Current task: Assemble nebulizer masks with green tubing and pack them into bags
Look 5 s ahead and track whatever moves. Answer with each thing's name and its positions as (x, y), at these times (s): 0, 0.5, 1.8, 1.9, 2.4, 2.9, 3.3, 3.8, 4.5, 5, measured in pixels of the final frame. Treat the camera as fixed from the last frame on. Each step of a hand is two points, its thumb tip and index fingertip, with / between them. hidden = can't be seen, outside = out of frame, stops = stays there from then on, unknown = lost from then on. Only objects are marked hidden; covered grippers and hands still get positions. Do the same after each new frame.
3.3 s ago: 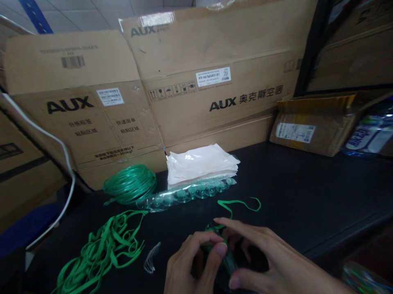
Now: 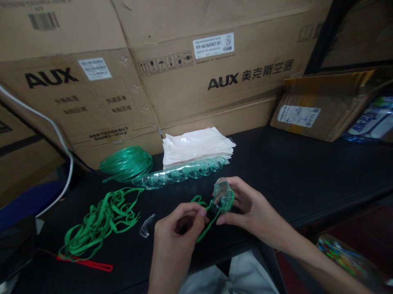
clear green nebulizer mask: (223, 194) (221, 198) (221, 220) (221, 220) (221, 221) (217, 218) (216, 216) (213, 201) (212, 204) (216, 204)
green elastic strap: (205, 214) (204, 210) (197, 195) (198, 196) (197, 196) (199, 201) (211, 210) (195, 193) (199, 195) (195, 205)
left hand: (204, 211)/(205, 213) (207, 212)/(209, 214) (207, 211)/(210, 206) (208, 212)/(211, 206) (211, 217)/(212, 210) (206, 217)/(208, 214) (206, 217)/(207, 214) (206, 215)/(208, 218) (203, 209)/(190, 187) (204, 209)/(203, 202)
right hand: (216, 225)/(216, 190) (214, 228)/(215, 193) (217, 208)/(211, 208) (215, 209)/(213, 211) (216, 208)/(218, 215) (221, 198)/(223, 206) (228, 186)/(230, 194) (217, 201)/(209, 191) (214, 214)/(206, 196) (217, 213)/(206, 195)

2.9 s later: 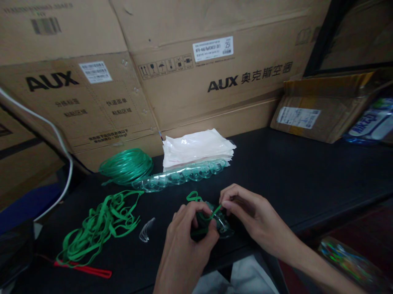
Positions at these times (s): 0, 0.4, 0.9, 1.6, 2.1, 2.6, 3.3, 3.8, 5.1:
clear green nebulizer mask: (219, 222) (217, 219) (214, 204) (214, 208) (217, 208) (226, 200) (228, 195) (223, 203) (224, 205)
green elastic strap: (200, 204) (212, 214) (196, 196) (199, 198) (196, 209) (201, 218) (206, 219) (205, 231) (207, 236)
left hand: (207, 221)/(209, 217) (207, 220)/(208, 217) (207, 219)/(210, 222) (205, 213)/(190, 190) (205, 212)/(204, 205) (188, 203)/(182, 193) (162, 146)/(161, 152) (134, 154)/(130, 154) (65, 104)/(59, 109)
right hand: (222, 201)/(224, 210) (230, 189)/(232, 197) (219, 205)/(210, 194) (215, 218)/(208, 200) (219, 217)/(207, 198) (224, 205)/(215, 192) (221, 199)/(214, 187) (216, 210)/(209, 196) (216, 209)/(209, 197)

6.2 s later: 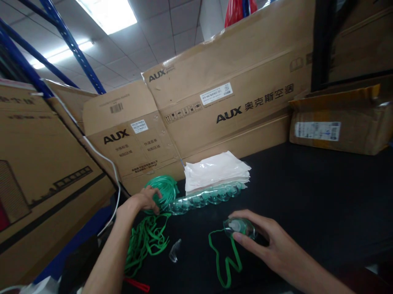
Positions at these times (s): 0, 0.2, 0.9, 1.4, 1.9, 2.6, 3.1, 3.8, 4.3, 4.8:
clear green nebulizer mask: (239, 228) (240, 229) (240, 230) (239, 230) (239, 230) (245, 228) (267, 220) (258, 223) (267, 256) (262, 245)
green elastic strap: (225, 260) (224, 261) (225, 262) (224, 261) (225, 262) (230, 263) (270, 268) (252, 260) (274, 293) (268, 292)
single coil of green tubing: hidden hidden hidden (157, 183) (149, 165) (125, 116) (202, 215) (232, 246) (230, 248) (228, 265)
left hand: (160, 204)/(159, 198) (163, 204)/(163, 197) (161, 191)/(159, 186) (151, 183)/(147, 180) (141, 157)/(137, 162) (101, 113)/(109, 116) (180, 197)/(185, 195) (199, 229)/(198, 224) (199, 225)/(208, 221) (191, 261)/(201, 252)
right hand: (232, 233)/(227, 225) (232, 233)/(228, 226) (232, 235)/(227, 224) (232, 235)/(227, 225) (232, 236)/(227, 226) (236, 229)/(231, 226) (262, 204)/(248, 209) (246, 224)/(245, 219) (260, 259)/(250, 248) (246, 241)/(251, 245)

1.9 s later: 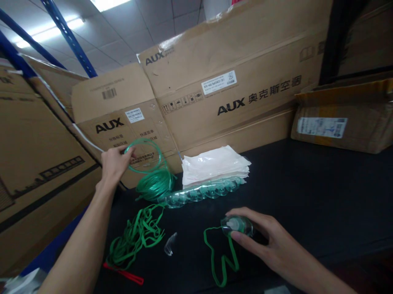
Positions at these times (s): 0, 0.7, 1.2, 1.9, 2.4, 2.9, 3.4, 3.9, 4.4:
clear green nebulizer mask: (237, 226) (244, 224) (267, 217) (257, 219) (264, 253) (260, 242) (263, 267) (253, 274) (269, 209)
green elastic strap: (221, 258) (226, 259) (269, 266) (249, 257) (270, 291) (265, 289) outside outside (252, 228)
single coil of green tubing: (144, 157) (114, 99) (199, 211) (228, 242) (226, 244) (224, 260) (221, 242) (212, 241) (214, 237)
left hand: (136, 148)/(132, 153) (86, 93)/(97, 99) (176, 191)/(182, 189) (195, 223)/(194, 218) (195, 219)/(205, 215) (186, 254)/(196, 245) (193, 260)/(203, 258) (219, 265)/(224, 262) (223, 256)/(232, 249)
right hand: (230, 232)/(224, 221) (234, 225)/(229, 221) (263, 200)/(247, 205) (245, 221)/(243, 214) (258, 256)/(247, 243) (244, 237)/(248, 241) (261, 285)/(244, 251) (243, 276)/(233, 251) (264, 221)/(255, 198)

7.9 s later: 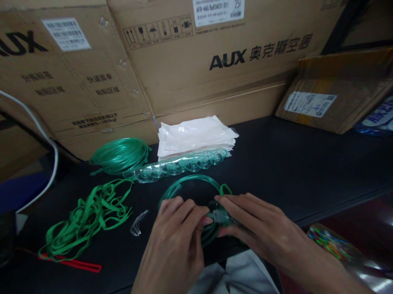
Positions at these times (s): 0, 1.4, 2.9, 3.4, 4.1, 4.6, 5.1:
clear green nebulizer mask: (225, 214) (225, 216) hidden hidden (253, 192) (246, 170) (255, 162)
green elastic strap: (225, 189) (203, 192) hidden hidden (270, 227) (261, 219) (267, 210)
single coil of green tubing: (190, 208) (213, 247) (215, 244) (228, 241) (233, 219) (230, 184) (242, 180)
left hand: (194, 217)/(211, 216) (184, 206)/(200, 177) (237, 228)/(232, 202) (208, 211)/(198, 192) (195, 197)/(194, 188) (200, 185)/(198, 171) (221, 182)/(220, 183)
right hand: (225, 227)/(214, 205) (243, 221)/(218, 231) unknown

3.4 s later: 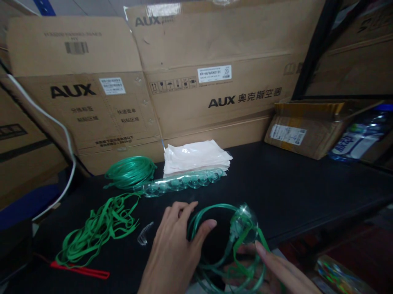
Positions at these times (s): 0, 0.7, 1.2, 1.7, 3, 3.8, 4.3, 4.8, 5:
clear green nebulizer mask: hidden (242, 203) (236, 185) (244, 180) (300, 167) (281, 164) (271, 167) (270, 172) (273, 171)
green elastic strap: hidden (254, 230) (248, 224) (254, 219) (291, 199) (293, 209) (288, 205) (282, 201) (280, 202)
single coil of green tubing: (225, 249) (228, 227) (226, 198) (235, 195) (281, 168) (272, 178) (268, 182) (270, 187) (274, 188)
left hand: (207, 221)/(200, 206) (197, 210)/(196, 202) (202, 199)/(200, 187) (218, 196)/(218, 198) (247, 160)/(239, 163) (262, 169)/(260, 174) (257, 169)/(259, 175) (253, 170)/(254, 165) (259, 168)/(255, 161)

